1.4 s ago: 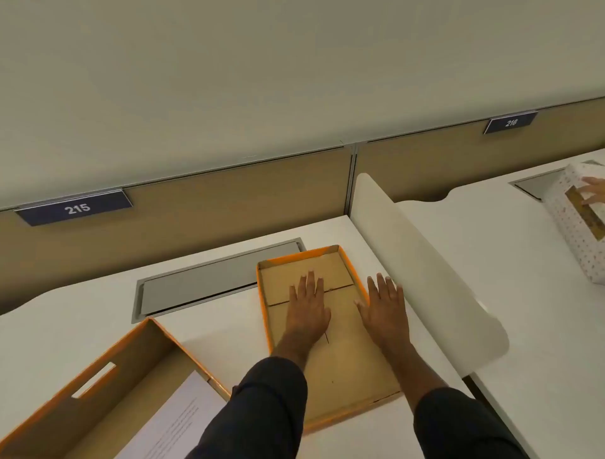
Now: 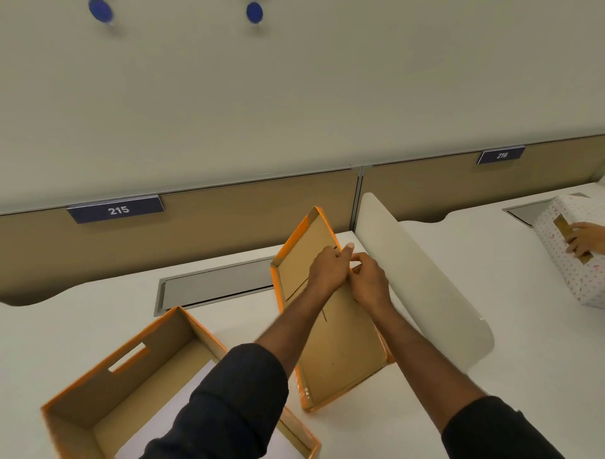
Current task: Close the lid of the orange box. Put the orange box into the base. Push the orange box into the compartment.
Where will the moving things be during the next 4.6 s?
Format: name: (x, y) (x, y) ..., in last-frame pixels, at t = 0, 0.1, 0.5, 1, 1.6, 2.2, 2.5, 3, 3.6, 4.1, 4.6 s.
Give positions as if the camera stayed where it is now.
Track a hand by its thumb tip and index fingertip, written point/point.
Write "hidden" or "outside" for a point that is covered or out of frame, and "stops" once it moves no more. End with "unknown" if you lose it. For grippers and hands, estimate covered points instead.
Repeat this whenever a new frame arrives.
orange box lid: (329, 312) (327, 301) (283, 284) (181, 384) outside outside outside outside (185, 457) (183, 453) (188, 450)
orange cardboard box: (170, 402) (170, 402) (170, 402) (170, 402) (170, 402) (170, 402) (170, 402) (170, 402) (170, 402) outside outside
left hand: (350, 242)/(344, 261) (341, 232)/(333, 251) (262, 221)/(264, 232) (78, 312)/(113, 314) outside outside (106, 421)/(86, 385) (136, 384)/(127, 347) (136, 385)/(124, 349) outside outside
right hand: (344, 264)/(348, 257) (332, 258)/(338, 248) (282, 252)/(292, 229) (241, 298)/(264, 272) (194, 362)/(211, 322) (189, 367)/(206, 330) (187, 399)/(208, 354) (212, 446)/(235, 388) (214, 445)/(234, 388) (231, 392)/(237, 347) (227, 394)/(225, 354)

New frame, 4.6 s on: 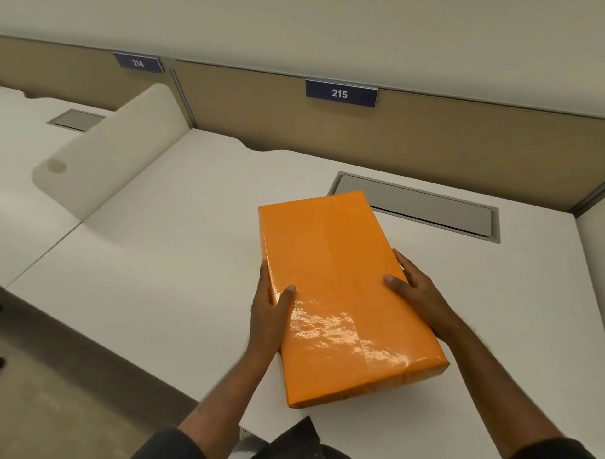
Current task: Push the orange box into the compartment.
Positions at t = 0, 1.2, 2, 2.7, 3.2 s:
orange box lid: (340, 293) (172, 181) (159, 183) (159, 167) (147, 149)
orange cardboard box: (340, 326) (214, 253) (210, 257) (215, 246) (198, 228)
left hand: (293, 283)/(268, 258) (133, 154)/(137, 144) (131, 156)/(134, 147) (162, 174)/(158, 155) (149, 155)/(147, 139)
right hand: (387, 275)/(390, 248) (193, 182)/(229, 168) (168, 185)/(207, 170) (165, 178)/(182, 161) (148, 157)/(167, 144)

